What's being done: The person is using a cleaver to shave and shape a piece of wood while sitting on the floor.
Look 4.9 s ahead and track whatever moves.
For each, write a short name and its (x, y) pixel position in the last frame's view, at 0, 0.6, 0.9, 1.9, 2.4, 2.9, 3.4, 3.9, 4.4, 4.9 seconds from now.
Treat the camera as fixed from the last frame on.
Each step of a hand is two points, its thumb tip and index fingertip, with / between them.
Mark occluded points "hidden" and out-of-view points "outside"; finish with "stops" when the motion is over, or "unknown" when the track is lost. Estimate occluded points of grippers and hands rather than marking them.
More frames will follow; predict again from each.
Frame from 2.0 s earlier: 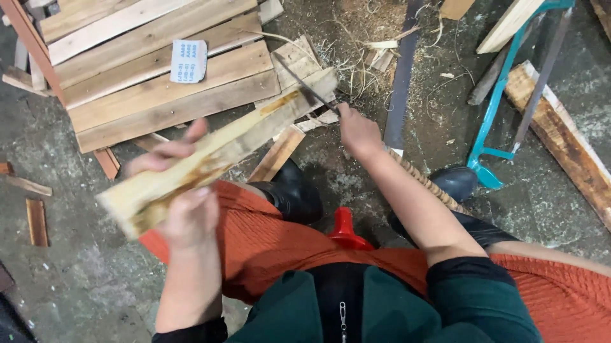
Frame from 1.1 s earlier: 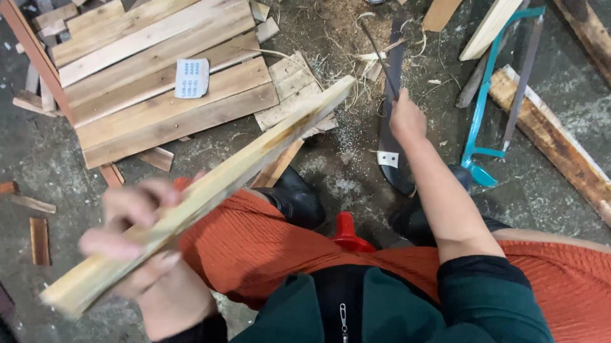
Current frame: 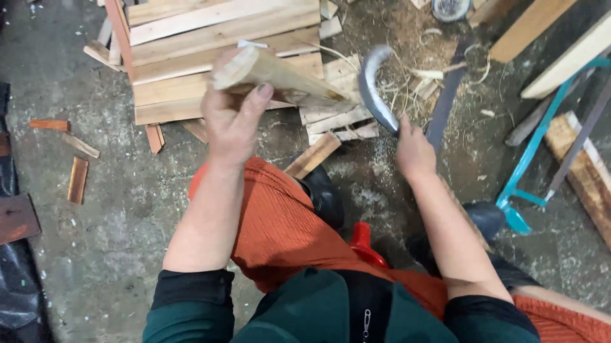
pale wooden plank with brown streaks: (282, 81) (335, 74) (340, 69) (332, 54) (342, 55) (345, 58) (332, 58) (308, 52) (293, 51) (286, 56)
hooked cleaver with long wooden handle: (409, 143) hidden hidden hidden hidden (402, 172) (402, 172) (402, 172) (402, 172) (429, 179)
left hand: (269, 88)/(250, 56) (327, 77)/(331, 44) (333, 73)/(337, 43) (330, 53)/(325, 18) (339, 54)/(337, 21) (340, 57)/(336, 16) (331, 50)/(323, 20) (312, 40)/outside (315, 52)/outside (263, 8)/outside
right hand: (408, 143)/(403, 117) (366, 115)/(390, 110) (363, 91)/(374, 105) (378, 88)/(378, 107) (368, 74)/(369, 83) (373, 71)/(380, 73) (370, 97)/(384, 109) (345, 69)/(348, 30) (380, 101)/(382, 120) (421, 173)/(429, 165)

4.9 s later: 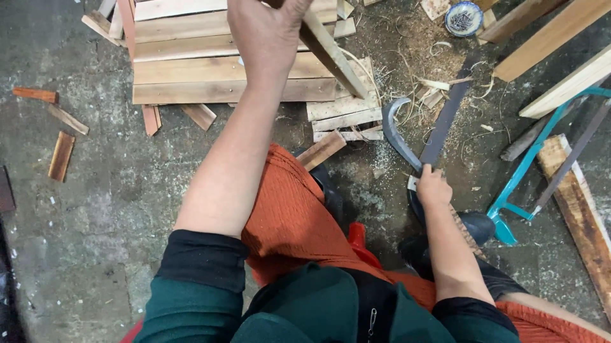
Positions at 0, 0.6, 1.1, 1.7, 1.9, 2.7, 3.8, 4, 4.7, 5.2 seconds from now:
pale wooden plank with brown streaks: (320, 43) (321, 66) (304, 109) (300, 120) (303, 117) (316, 136) (271, 108) (284, 110) (288, 126) (294, 123)
hooked cleaver with long wooden handle: (430, 183) (426, 149) (389, 160) (462, 152) (450, 142) (389, 137) (401, 145) (375, 149) (371, 164) (395, 151)
left hand: outside (316, 46)/(296, 27) (290, 125)/(275, 113) (286, 149)/(283, 125) (294, 143)/(284, 122) (307, 169)/(305, 147) (249, 118)/(232, 96) (269, 129)/(250, 91) (279, 147)/(266, 106) (284, 143)/(271, 107)
right hand: (419, 178)/(427, 171) (389, 117)/(391, 124) (362, 155)/(371, 154) (447, 140)/(455, 144) (434, 138)/(437, 137) (366, 138)/(370, 137) (385, 151)/(381, 143) (357, 150)/(355, 141) (358, 153)/(357, 144) (372, 144)/(376, 144)

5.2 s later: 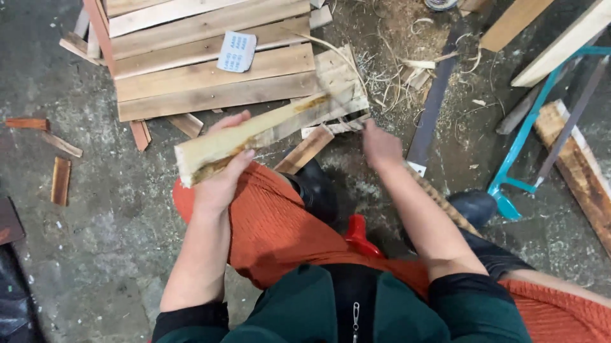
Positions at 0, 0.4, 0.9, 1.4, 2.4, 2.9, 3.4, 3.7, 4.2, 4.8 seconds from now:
pale wooden plank with brown streaks: (267, 127) (267, 131) (269, 128) (269, 135) (283, 145) (292, 149) (292, 149) (297, 146) (299, 144) (286, 149)
hooked cleaver with long wooden handle: (378, 141) (369, 144) (377, 140) (373, 143) (388, 133) (387, 131) (380, 142) (387, 130) (384, 133) (423, 139)
left hand: (259, 149)/(240, 113) (261, 151)/(245, 118) (265, 152)/(250, 121) (266, 158)/(255, 130) (281, 166)/(273, 143) (292, 173)/(285, 149) (288, 170)/(275, 148) (293, 175)/(282, 153) (321, 150)/(293, 122) (287, 175)/(269, 143)
right hand: (360, 134)/(365, 133) (354, 137)/(358, 132) (361, 138)/(364, 134) (360, 137)/(363, 132) (379, 129)/(378, 124) (373, 128)/(375, 125) (364, 138)/(367, 130) (373, 129)/(375, 128) (371, 125)/(374, 124) (402, 124)/(406, 123)

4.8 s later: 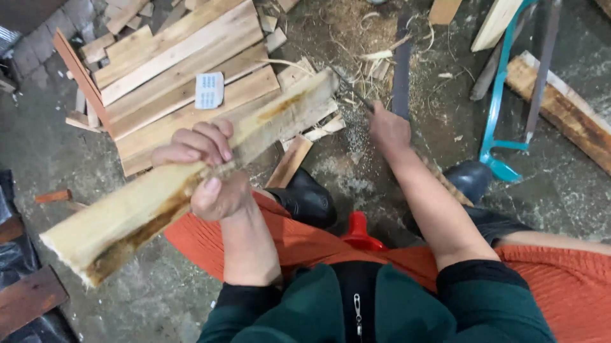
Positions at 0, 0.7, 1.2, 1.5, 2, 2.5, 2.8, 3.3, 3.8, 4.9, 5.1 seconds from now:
pale wooden plank with brown streaks: (210, 160) (176, 180) (191, 171) (193, 167) (197, 166) (194, 171) (194, 170) (195, 173) (192, 173) (186, 162) (185, 160)
hooked cleaver with long wooden handle: (384, 122) (401, 113) (391, 152) (397, 156) stops
left hand: (217, 182)/(193, 158) (109, 229)/(96, 215) (87, 225)/(70, 203) (95, 217)/(80, 193) (111, 205)/(100, 181) (126, 202)/(115, 177) (136, 203)/(124, 180) (139, 205)/(130, 182) (138, 205)/(129, 181) (108, 159)/(130, 154) (113, 155)/(130, 149)
right hand: (363, 113)/(368, 111) (385, 108)/(392, 93) (366, 128)/(369, 121) (387, 75)/(377, 68) (390, 80)/(390, 79) (364, 99)/(363, 101) (368, 94)/(366, 100) (376, 95)/(378, 97) (365, 106)/(368, 109) (344, 117)/(348, 122) (382, 87)/(389, 98)

